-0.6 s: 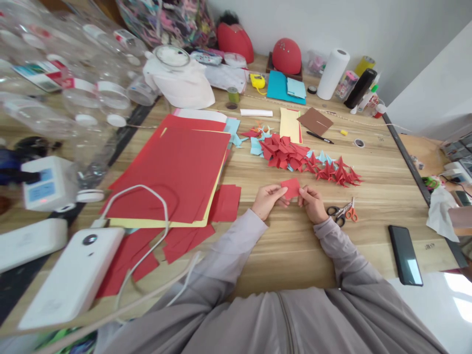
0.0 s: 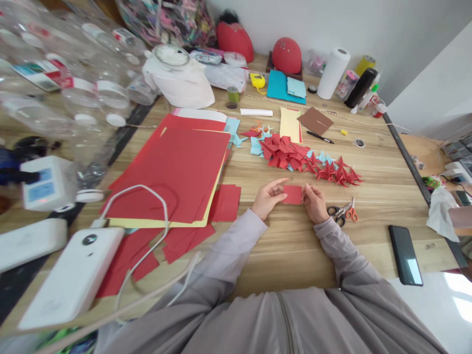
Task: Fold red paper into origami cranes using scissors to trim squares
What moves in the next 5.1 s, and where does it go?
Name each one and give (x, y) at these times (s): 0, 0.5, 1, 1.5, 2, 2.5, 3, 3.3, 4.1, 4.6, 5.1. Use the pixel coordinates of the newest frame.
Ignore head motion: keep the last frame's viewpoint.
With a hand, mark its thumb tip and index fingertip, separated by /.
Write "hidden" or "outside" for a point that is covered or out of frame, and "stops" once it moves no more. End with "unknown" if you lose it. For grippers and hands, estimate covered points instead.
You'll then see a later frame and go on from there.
left hand: (289, 195)/(288, 179) (287, 190)/(287, 181) (287, 189)/(286, 183) (285, 188)/(284, 182) (287, 190)/(283, 175) (290, 195)/(285, 184) (289, 195)/(286, 189) (290, 195)/(286, 190) (295, 196)/(289, 191) stops
right hand: (305, 186)/(304, 194) (300, 190)/(298, 195) (299, 191)/(295, 201) (297, 194)/(299, 186) (295, 195)/(294, 191) (294, 197)/(291, 189) (291, 201)/(291, 197) (292, 197)/(293, 198) (298, 189)/(302, 191) (299, 188)/(302, 191) (299, 188)/(306, 188)

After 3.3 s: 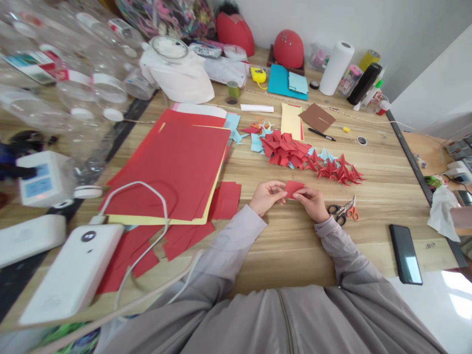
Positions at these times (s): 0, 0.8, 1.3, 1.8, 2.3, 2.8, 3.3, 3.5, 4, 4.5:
left hand: (291, 193)/(287, 188) (295, 194)/(290, 189) (296, 196)/(291, 192) (295, 196)/(290, 191) (300, 198)/(294, 199) (296, 197)/(294, 203) (291, 198)/(292, 200) (295, 198)/(294, 199) (298, 196)/(292, 201) (297, 194)/(291, 200)
right hand: (293, 195)/(293, 196) (299, 187)/(303, 189) (299, 187)/(303, 189) (300, 187)/(307, 186) (298, 187)/(306, 187) (300, 186)/(307, 186) (301, 186)/(307, 186) (299, 187)/(305, 187) (297, 188)/(303, 188) (295, 191)/(298, 198)

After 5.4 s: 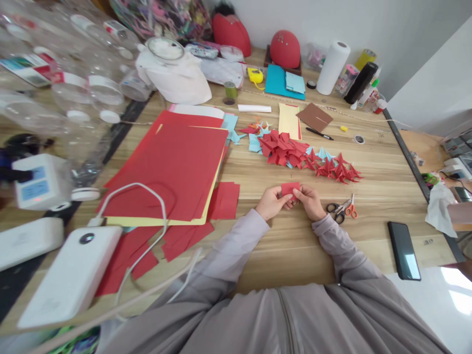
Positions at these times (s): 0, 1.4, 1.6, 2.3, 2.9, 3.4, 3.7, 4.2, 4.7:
left hand: (297, 195)/(293, 197) (296, 196)/(292, 200) (295, 196)/(294, 200) (296, 200)/(294, 198) (286, 188)/(285, 185) (287, 190)/(288, 180) (284, 187)/(286, 178) (292, 192)/(288, 191) (288, 186)/(286, 196)
right hand: (294, 190)/(295, 198) (293, 192)/(294, 198) (297, 187)/(296, 198) (298, 186)/(296, 195) (296, 188)/(298, 197) (298, 189)/(299, 194) (298, 188)/(299, 194) (290, 196)/(289, 195) (288, 199)/(288, 201)

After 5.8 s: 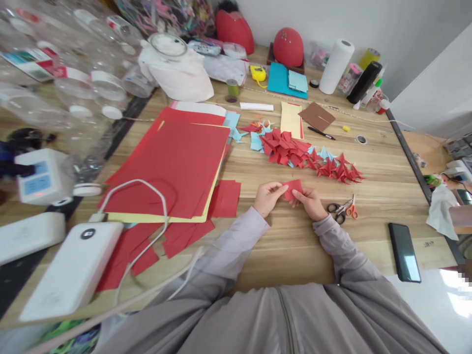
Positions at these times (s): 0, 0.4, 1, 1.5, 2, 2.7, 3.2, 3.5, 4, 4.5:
left hand: (289, 186)/(286, 193) (287, 184)/(284, 196) (292, 190)/(288, 191) (289, 185)/(286, 196) (285, 181)/(287, 190) (289, 186)/(287, 190) (283, 179)/(283, 185) (288, 184)/(285, 183) (292, 190)/(287, 178) (289, 186)/(289, 180)
right hand: (293, 191)/(291, 199) (286, 201)/(288, 203) (286, 200)/(286, 200) (285, 203)/(288, 206) (284, 203)/(287, 206) (286, 200)/(286, 200) (294, 192)/(297, 186) (294, 190)/(298, 184) (295, 190)/(300, 184) (293, 191)/(290, 184)

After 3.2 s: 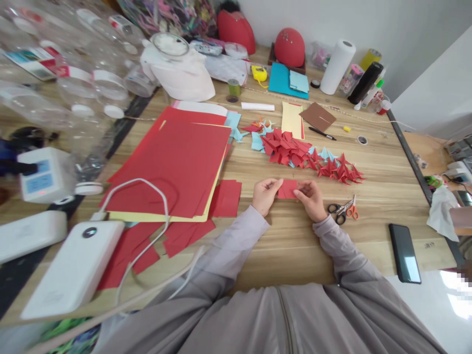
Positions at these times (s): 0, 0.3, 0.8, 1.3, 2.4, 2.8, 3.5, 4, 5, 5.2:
left hand: (284, 180)/(284, 185) (289, 185)/(286, 183) (292, 190)/(288, 178) (290, 187)/(290, 180) (290, 185)/(288, 180) (291, 188)/(289, 181) (291, 188)/(288, 185) (291, 188)/(289, 186) (293, 188)/(289, 194) (292, 188)/(286, 197)
right hand: (294, 192)/(298, 186) (294, 191)/(299, 184) (296, 190)/(301, 184) (294, 191)/(291, 185) (291, 196)/(288, 190) (290, 194)/(289, 194) (288, 196)/(290, 197) stops

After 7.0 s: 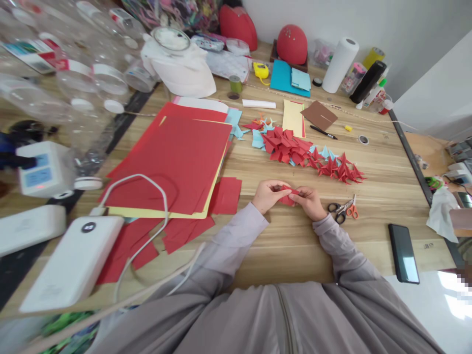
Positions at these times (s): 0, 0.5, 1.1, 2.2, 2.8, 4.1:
small red paper square: (287, 196) (287, 196) (287, 198) (293, 192) (292, 195) (296, 188)
right hand: (289, 195)/(292, 200) (289, 195)/(290, 198) (291, 195)/(292, 198) (297, 186)/(298, 191) (292, 187)/(293, 191) (291, 183)/(293, 188)

